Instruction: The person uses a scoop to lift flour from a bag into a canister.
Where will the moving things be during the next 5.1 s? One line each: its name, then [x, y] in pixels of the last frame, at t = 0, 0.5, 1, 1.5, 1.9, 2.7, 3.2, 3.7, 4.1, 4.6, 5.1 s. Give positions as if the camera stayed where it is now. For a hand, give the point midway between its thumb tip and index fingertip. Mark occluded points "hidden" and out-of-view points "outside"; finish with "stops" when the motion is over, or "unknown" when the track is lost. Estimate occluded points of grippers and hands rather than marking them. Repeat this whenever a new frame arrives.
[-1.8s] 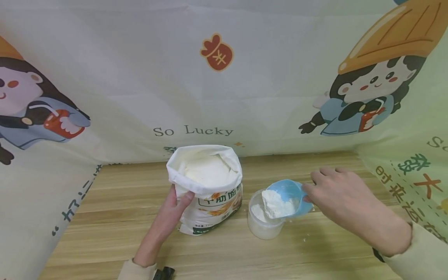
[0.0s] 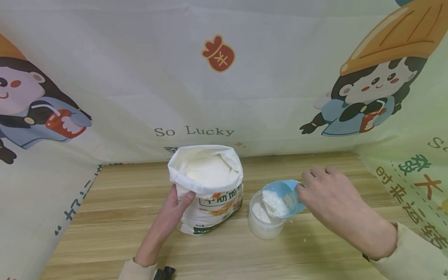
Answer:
light blue plastic scoop: [285, 198] [284, 198] [284, 196] [284, 195] [283, 195] [282, 197] [281, 178] [256, 170] [241, 162] [232, 161] [228, 167]
right hand: [298, 189] [300, 189] [301, 188] [301, 188] [298, 188] [296, 193] [302, 180] [277, 171] [264, 165] [253, 161] [240, 163]

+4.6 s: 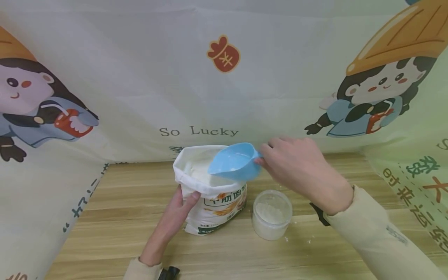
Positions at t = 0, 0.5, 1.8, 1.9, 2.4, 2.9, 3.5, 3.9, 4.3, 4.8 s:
light blue plastic scoop: [237, 162] [232, 167] [224, 170] [222, 170] [218, 171] [216, 170] stops
right hand: [257, 162] [245, 163] [237, 167] [236, 167] [231, 167] [224, 169] [224, 167] [225, 166] [227, 165] [230, 167]

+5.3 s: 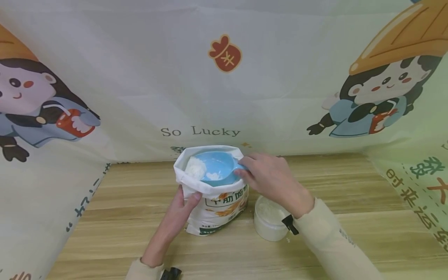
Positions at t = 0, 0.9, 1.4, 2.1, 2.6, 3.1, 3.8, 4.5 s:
light blue plastic scoop: [217, 168] [224, 160] [240, 154] [269, 168] [289, 179] [305, 189] [306, 197] [300, 198]
right hand: [233, 170] [243, 162] [260, 161] [285, 173] [304, 183] [318, 190] [322, 194] [312, 192]

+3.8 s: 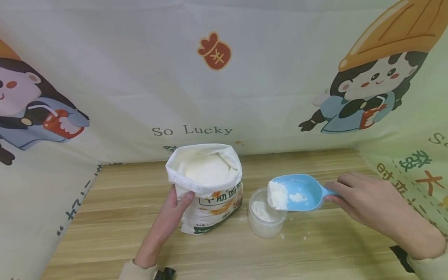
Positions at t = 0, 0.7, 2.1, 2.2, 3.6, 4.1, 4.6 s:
light blue plastic scoop: [298, 193] [293, 194] [288, 192] [288, 192] [248, 157] [227, 158] [220, 161]
right hand: [313, 190] [304, 188] [300, 188] [301, 188] [271, 161] [247, 158] [237, 157]

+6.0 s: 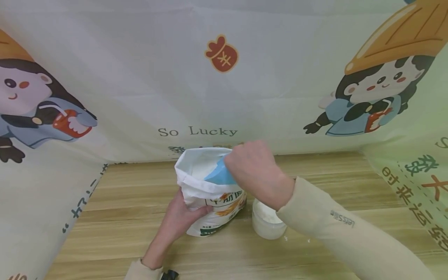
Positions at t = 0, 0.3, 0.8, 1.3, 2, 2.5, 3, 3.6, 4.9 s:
light blue plastic scoop: [222, 173] [219, 172] [216, 170] [215, 169] [216, 168] [216, 167] [215, 167] [214, 165] [224, 156]
right hand: [236, 166] [232, 165] [230, 164] [230, 165] [225, 166] [227, 168] [227, 168] [230, 164] [243, 163]

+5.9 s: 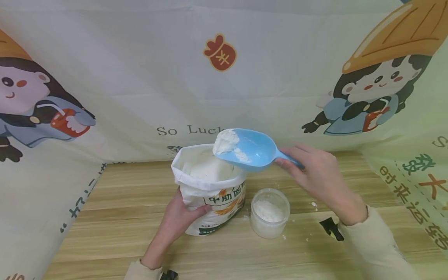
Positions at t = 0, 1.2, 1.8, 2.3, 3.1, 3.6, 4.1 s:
light blue plastic scoop: [249, 149] [290, 175] [301, 189] [302, 198] [296, 199] [292, 200] [289, 201]
right hand: [268, 158] [306, 182] [317, 194] [317, 197] [310, 196] [300, 194] [296, 195]

